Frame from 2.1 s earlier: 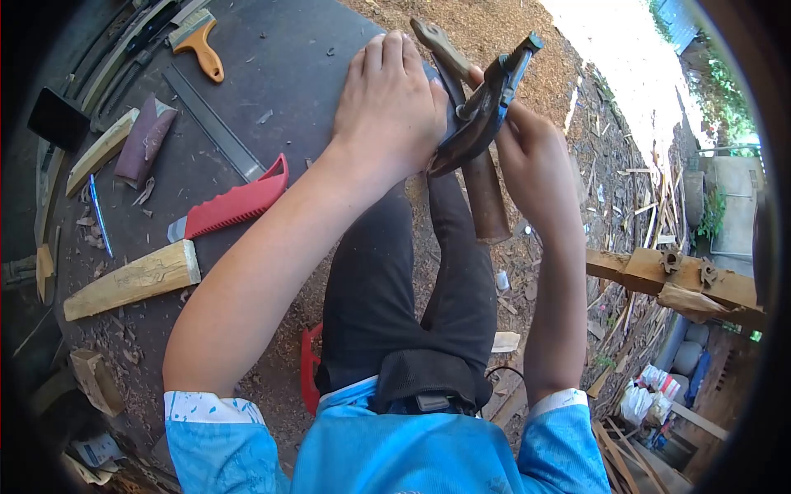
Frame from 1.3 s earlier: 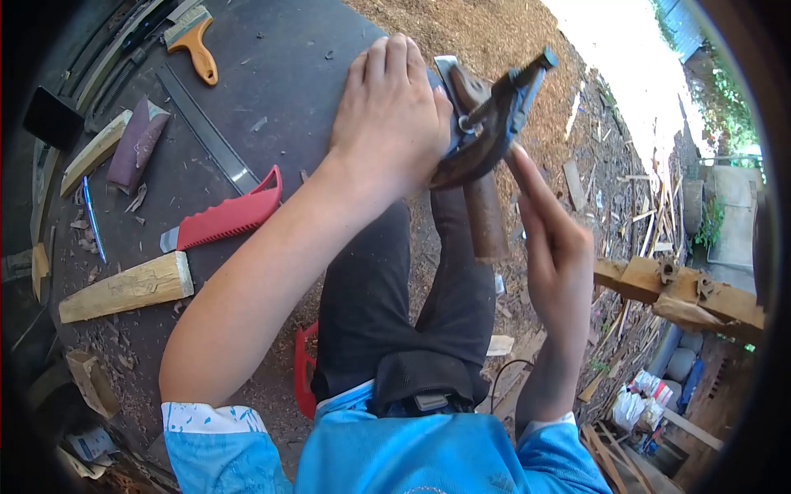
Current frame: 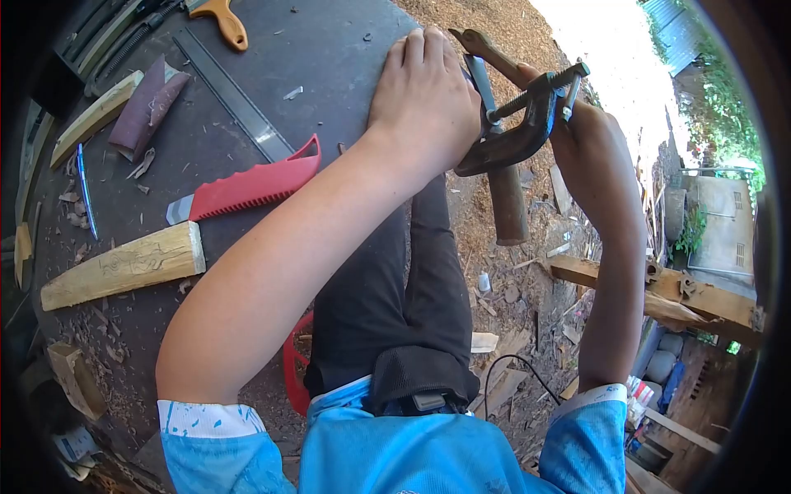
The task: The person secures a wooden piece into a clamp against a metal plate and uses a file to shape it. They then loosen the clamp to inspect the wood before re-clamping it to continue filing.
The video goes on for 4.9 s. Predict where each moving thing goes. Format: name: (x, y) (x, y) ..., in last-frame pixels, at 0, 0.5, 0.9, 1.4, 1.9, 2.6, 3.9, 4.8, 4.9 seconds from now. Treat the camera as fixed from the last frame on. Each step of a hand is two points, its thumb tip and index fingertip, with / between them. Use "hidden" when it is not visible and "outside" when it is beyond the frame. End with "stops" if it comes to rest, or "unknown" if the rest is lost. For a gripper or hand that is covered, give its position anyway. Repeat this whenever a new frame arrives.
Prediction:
carved dark wooden piece: (509, 69) (517, 75) (520, 88) (517, 82) (518, 84) (524, 97) (521, 86) (501, 77) (497, 79)
right hand: (548, 107)/(537, 93) (559, 111)/(546, 109) (559, 130)/(552, 113) (553, 128)/(546, 106) (555, 116)/(548, 104) (565, 134)/(550, 105) (574, 134)/(560, 109) (534, 121)/(528, 142) (528, 123)/(520, 142)

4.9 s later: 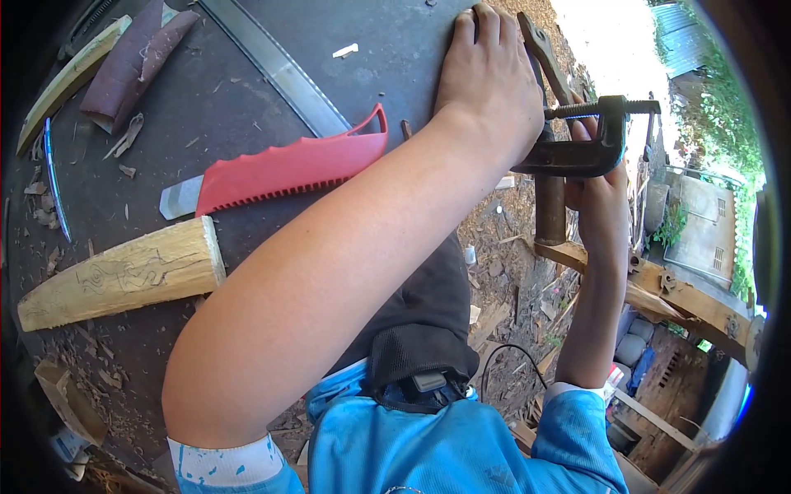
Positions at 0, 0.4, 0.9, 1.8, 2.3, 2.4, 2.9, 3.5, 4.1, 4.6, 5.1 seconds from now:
carved dark wooden piece: (555, 77) (572, 85) (556, 80) (553, 75) (561, 82) (553, 66) (563, 77) (561, 79) (573, 101) (552, 67) (560, 77)
left hand: (522, 71)/(499, 23) (523, 77)/(505, 15) (528, 73)/(511, 25) (531, 71)/(505, 18) (530, 73)/(511, 15) (529, 75)/(510, 16) (536, 69)/(515, 12) (536, 66)/(515, 12) (527, 72)/(508, 14) (530, 72)/(511, 12) (535, 71)/(516, 10)
right hand: (582, 130)/(565, 143) (592, 146)/(580, 123) (581, 131)/(569, 108) (574, 117)/(562, 100) (582, 133)/(567, 110) (577, 118)/(561, 89) (585, 127)/(572, 114) (582, 135)/(571, 104) (596, 156)/(587, 117) (576, 119)/(560, 97) (583, 132)/(571, 105)

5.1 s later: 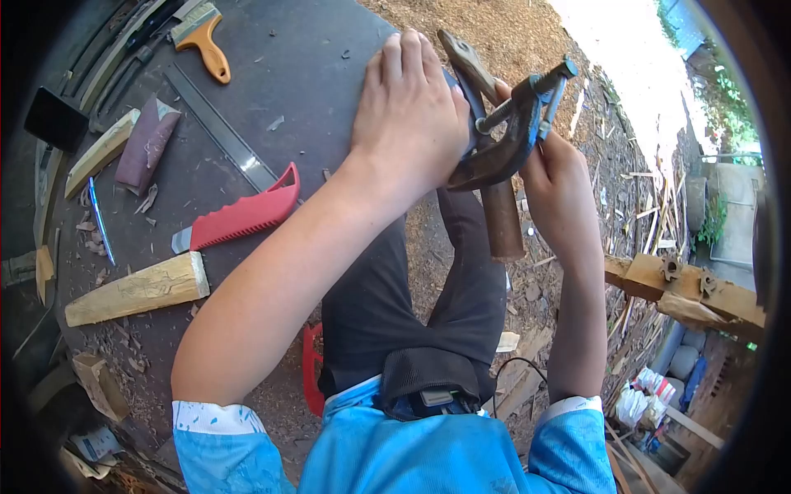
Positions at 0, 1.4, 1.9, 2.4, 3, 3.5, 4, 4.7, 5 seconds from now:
carved dark wooden piece: (484, 83) (575, 231) (605, 302) (593, 356) (578, 370) (596, 329) (585, 323) (580, 225) (493, 69)
left hand: (456, 86)/(421, 32) (450, 89)/(426, 36) (666, 346)/(718, 253) (622, 359)/(627, 314) (628, 366)/(614, 350) (595, 332)/(604, 272) (579, 336)/(588, 262) (532, 340)/(556, 306) (434, 210)/(446, 163)
right hand: (522, 133)/(509, 108) (598, 284)/(587, 248) (596, 342)/(567, 330) (578, 379)/(538, 370) (552, 398)/(515, 385) (571, 373)/(553, 352) (570, 359)/(565, 313) (583, 251)/(590, 204) (520, 99)/(503, 72)

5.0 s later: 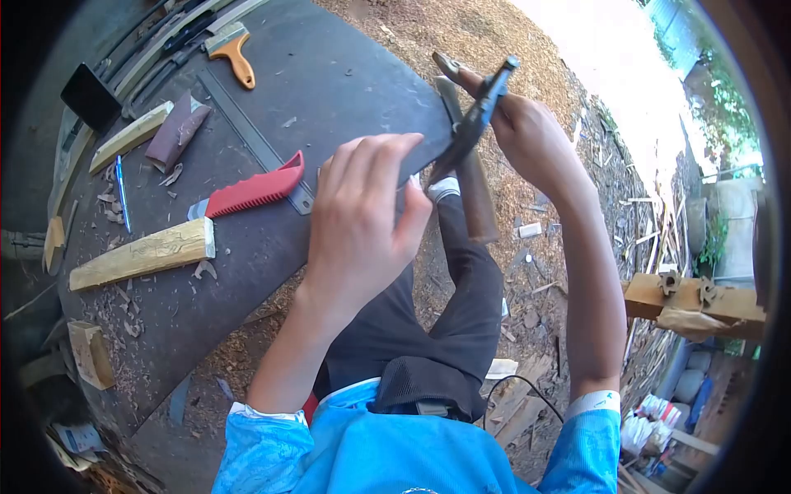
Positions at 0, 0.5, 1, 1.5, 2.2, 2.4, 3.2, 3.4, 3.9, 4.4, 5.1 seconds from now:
carved dark wooden piece: (467, 82) (456, 82) (450, 81) (454, 84) (455, 88) (445, 78) (470, 98) (442, 77) (460, 91) (463, 89) (473, 100)
left hand: (408, 181)/(417, 142) (408, 175)/(402, 133) (412, 174)/(404, 134) (408, 203)/(423, 139) (397, 198)/(416, 138) (397, 198)/(416, 140) (394, 198)/(416, 141) (396, 198)/(417, 143) (394, 200)/(413, 143) stops
right hand: (490, 104)/(476, 85) (494, 129)/(470, 91) (485, 112)/(459, 81) (491, 121)/(462, 83) (489, 129)/(463, 84) (483, 127)/(457, 81) (505, 149)/(479, 105) (484, 117)/(455, 78) (491, 136)/(471, 92) (498, 129)/(476, 95) (503, 144)/(483, 101)

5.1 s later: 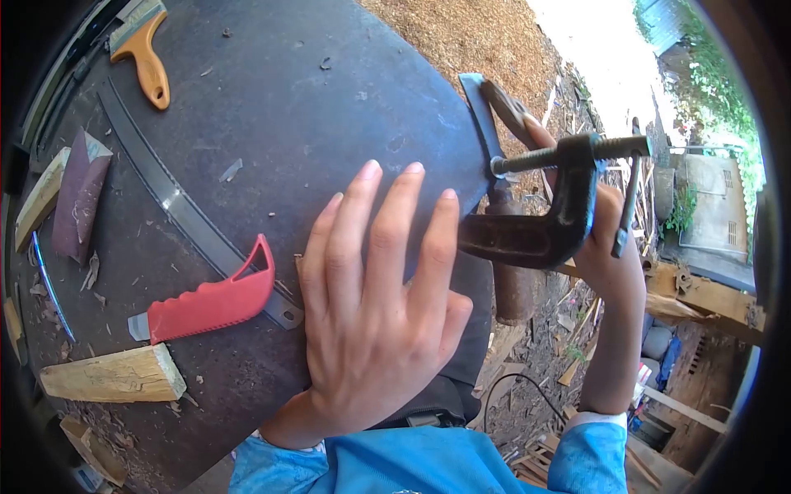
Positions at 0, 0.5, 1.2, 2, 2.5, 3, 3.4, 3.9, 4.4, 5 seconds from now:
carved dark wooden piece: (515, 120) (474, 71) (530, 71) (480, 80) (502, 98) (490, 89) (482, 85) (490, 81) (491, 89) (473, 74)
left hand: (417, 287)/(444, 204) (410, 282)/(440, 195) (427, 281)/(438, 198) (424, 274)/(444, 188) (458, 264)/(453, 184) (528, 267)/(490, 165) (539, 259)/(527, 154) (507, 253)/(523, 158) (497, 264)/(510, 154) (505, 253)/(517, 159)
right hand: (548, 189)/(532, 125) (523, 136)/(500, 83) (551, 142)/(541, 82) (526, 150)/(502, 93) (534, 177)/(516, 112) (532, 182)/(513, 102) (515, 146)/(497, 77) (540, 172)/(530, 100) (511, 161)/(501, 85) (511, 159)/(496, 85)

